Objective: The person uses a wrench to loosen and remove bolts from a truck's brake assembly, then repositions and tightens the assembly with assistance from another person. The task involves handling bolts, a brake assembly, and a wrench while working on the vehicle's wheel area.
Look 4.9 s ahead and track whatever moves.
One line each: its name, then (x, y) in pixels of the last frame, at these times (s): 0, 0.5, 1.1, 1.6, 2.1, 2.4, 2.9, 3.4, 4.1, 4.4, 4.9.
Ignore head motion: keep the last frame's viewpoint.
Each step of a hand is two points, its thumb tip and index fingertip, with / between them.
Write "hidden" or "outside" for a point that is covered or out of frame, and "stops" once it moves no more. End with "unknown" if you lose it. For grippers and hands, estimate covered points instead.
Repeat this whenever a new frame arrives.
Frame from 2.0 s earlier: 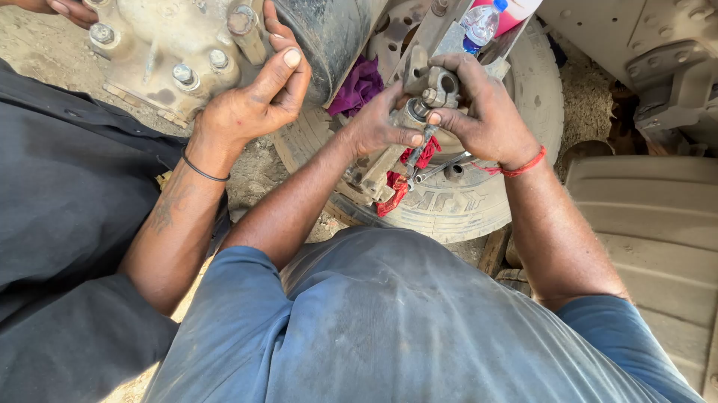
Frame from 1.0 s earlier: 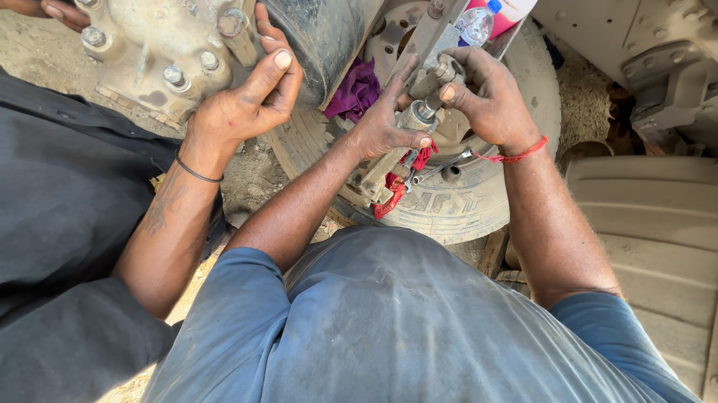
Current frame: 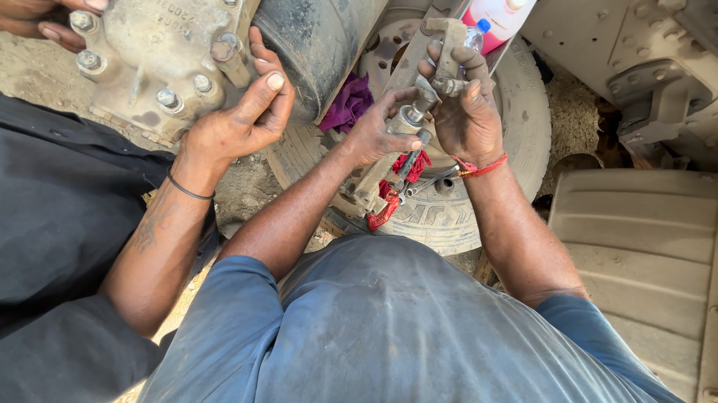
metal lever arm with clamp end: (451, 54) (449, 47) (451, 55) (459, 50) (455, 45) (449, 45) (450, 48) (452, 56) (437, 73) (434, 112) (419, 94)
offset ring wrench: (434, 180) (434, 180) (434, 180) (434, 180) (434, 180) (434, 180) (434, 180) (434, 180) (434, 180) (434, 180) (449, 184)
left hand: (419, 146)/(414, 91) (423, 143)/(417, 89) (424, 144)/(419, 109) (426, 139)/(419, 106) (421, 139)/(416, 106) (420, 139)/(416, 107) (422, 140)/(415, 105) (422, 139)/(415, 111) (423, 138)/(418, 113) (408, 136)/(405, 111) (420, 146)/(409, 112)
right hand: (476, 91)/(460, 56) (437, 105)/(464, 46) (440, 96)/(446, 37) (459, 46)/(454, 33) (457, 46)/(449, 28) (449, 45)/(440, 32) (435, 57)/(438, 37) (438, 56)/(438, 44) (486, 80)/(468, 76) (421, 183)/(423, 175) (439, 194)/(437, 194)

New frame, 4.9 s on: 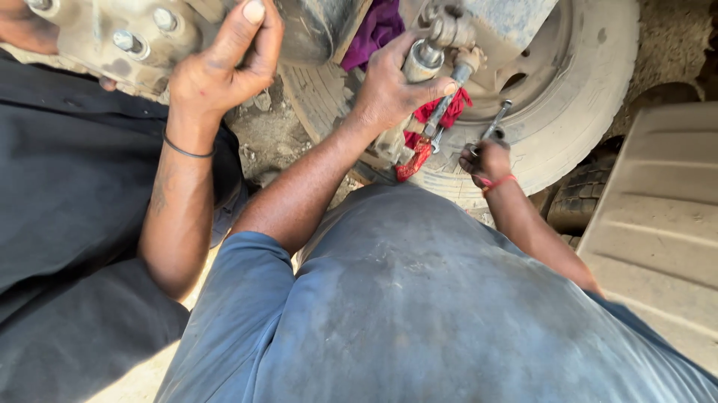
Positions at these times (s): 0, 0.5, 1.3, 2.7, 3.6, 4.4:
metal lever arm with clamp end: (449, 16) (483, 7) outside hidden outside outside
steel shaft with geared end: (405, 103) (413, 111) (432, 100) (433, 88) (407, 81) (420, 96)
offset ring wrench: (491, 128) (605, 67) outside (487, 139) (471, 135) (471, 135)
left hand: (448, 84)/(436, 41) (455, 93)/(444, 74) (474, 86)/(467, 45) (470, 58)/(468, 43) (439, 46)/(432, 31) (470, 62)/(468, 31)
right hand: (478, 139)/(476, 140) (589, 121)/(579, 102) (695, 21)/(693, 5) (449, 152)/(448, 142) (440, 160)/(442, 151) outside

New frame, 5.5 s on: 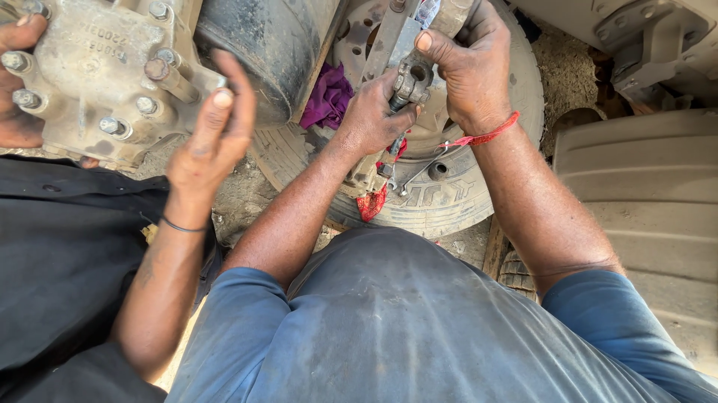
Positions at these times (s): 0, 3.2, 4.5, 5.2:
metal lever arm with clamp end: (435, 40) hidden (416, 54) (420, 54)
offset ring wrench: (424, 168) (431, 169) (540, 83) (571, 65)
right hand: (418, 38)/(438, 6) (410, 187)/(419, 175) (498, 94)/(517, 97) (497, 95)/(503, 100)

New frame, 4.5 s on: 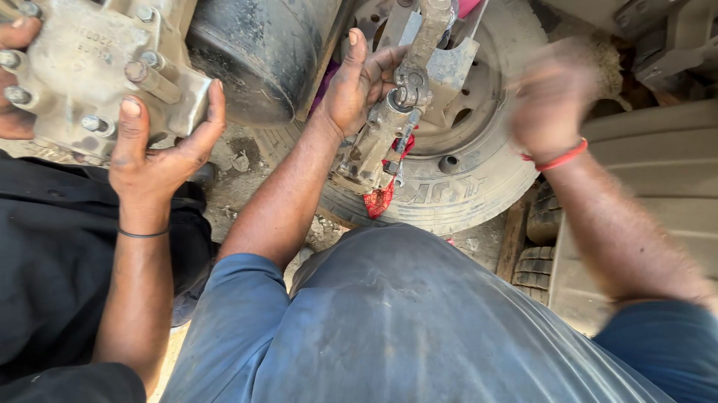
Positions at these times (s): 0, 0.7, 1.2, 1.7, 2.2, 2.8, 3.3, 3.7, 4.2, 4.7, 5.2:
metal lever arm with clamp end: (422, 47) (427, 47) (427, 41) (426, 50) (426, 40) (422, 43) (423, 49) (424, 47) (427, 74) (424, 83) (420, 94)
steel shaft with geared end: (376, 140) (381, 137) (382, 137) (383, 142) (392, 134) (386, 138) (387, 139) (387, 138) (387, 138) (394, 140) (401, 142)
offset ring wrench: (550, 73) (586, 53) (470, 91) (489, 95) (437, 155) (427, 151) (443, 175) (423, 134) (443, 159) (415, 171) (425, 190)
open-ended wrench: (401, 170) (401, 170) (401, 170) (401, 170) (401, 170) (401, 170) (401, 170) (401, 170) (401, 170) (401, 170) (418, 184)
left hand: (351, 40)/(411, 52) (353, 40)/(411, 54) (357, 41)/(410, 53) (380, 50)/(410, 54) (456, 59)/(448, 62) (451, 54)/(436, 58) (452, 56)/(444, 59) (437, 62)/(439, 62) (430, 65)/(431, 68) unknown
right hand: (506, 86)/(527, 88) (507, 87)/(514, 92) (494, 88)/(514, 94) (476, 124)/(474, 115) (454, 133)/(430, 168) (447, 127)/(418, 167) (447, 174)/(432, 177) (443, 122)/(415, 142) (453, 152)/(438, 171) (401, 184)/(415, 181) (421, 203)/(424, 198)

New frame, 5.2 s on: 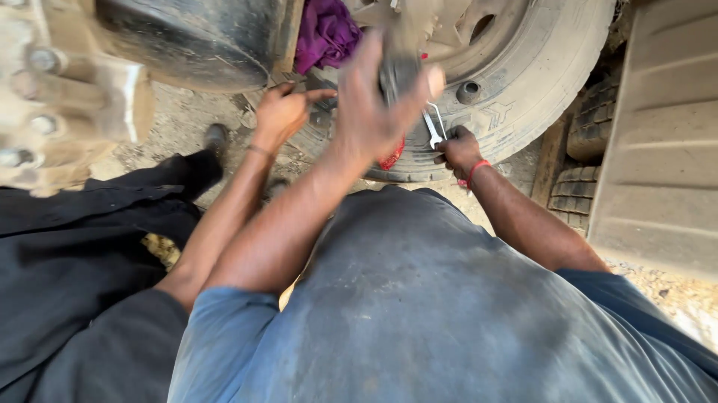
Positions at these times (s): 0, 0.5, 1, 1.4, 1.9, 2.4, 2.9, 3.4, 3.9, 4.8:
metal lever arm with clamp end: (409, 31) (468, 211) outside outside outside outside outside outside outside (382, 17)
steel shaft with geared end: (393, 101) (354, 158) (361, 100) (357, 102) (345, 111) (346, 105) (353, 95) (349, 100) (350, 110) (373, 107)
offset ring wrench: (442, 129) (440, 135) (491, 131) (458, 157) (436, 210) (407, 199) (520, 162) (472, 121) (442, 178) (477, 160)
open-ended wrench: (431, 128) (421, 128) (457, 101) (374, 146) (313, 153) (285, 135) (351, 116) (389, 153) (280, 172) (390, 147)
left hand: (437, 87)/(410, 53) (458, 224)/(434, 184) (407, 56)/(396, 7) (336, 8)/outside (359, 77)/outside (408, 92)/outside (396, 64)/outside (347, 19)/outside (335, 24)/outside (406, 54)/outside
right hand: (438, 144)/(442, 138) (440, 147)/(445, 150) (479, 136)/(477, 133) (438, 176)/(437, 163) (421, 184)/(434, 185) (390, 176)/(405, 176) (459, 179)/(459, 135) (437, 127)/(435, 118) (393, 131)/(409, 122) (446, 132)/(443, 116)

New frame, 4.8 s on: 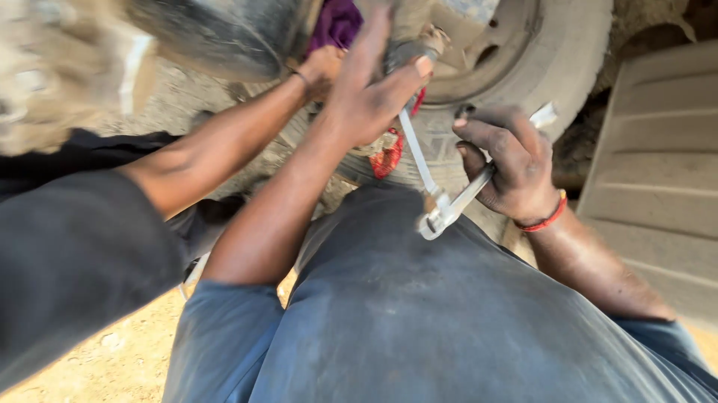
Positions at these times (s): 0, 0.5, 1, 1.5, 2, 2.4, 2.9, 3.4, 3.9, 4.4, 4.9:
metal lever arm with clamp end: (409, 25) (298, 87) (274, 86) (293, 81) (338, 148) (326, 139) (317, 43) (350, 22) (366, 16) (386, 46) (399, 71)
steel shaft with geared end: (387, 112) (356, 104) (351, 110) (355, 112) (360, 146) (349, 153) (325, 124) (349, 117) (365, 113) (370, 125) (377, 139)
offset ring wrench: (485, 177) (465, 191) (454, 186) (453, 164) (381, 110) (375, 105) (466, 148) (383, 245) (389, 230) (459, 98) (436, 86)
open-ended wrench: (415, 151) (345, 203) (334, 207) (310, 206) (297, 246) (290, 250) (333, 192) (346, 174) (356, 170) (357, 201) (358, 219)
left hand: (428, 64)/outside (345, 139)/(343, 99) (323, 145)/(328, 108) (314, 143)/(331, 99) (310, 203)/(339, 159) (311, 195)/(338, 162) (313, 102)/(337, 66) (301, 52)/(365, 48) (354, 56)/(380, 61) (367, 88)/(396, 84) (376, 107)/(392, 107)
right hand: (457, 146)/(457, 129) (449, 190)/(452, 187) (431, 195)/(438, 185) (426, 160)/(428, 162) (370, 127)/(365, 120) (368, 120)/(363, 110) (417, 184)/(399, 143) (367, 271)/(340, 234) (383, 275)/(358, 211) (440, 125)/(438, 99) (427, 118)/(437, 71)

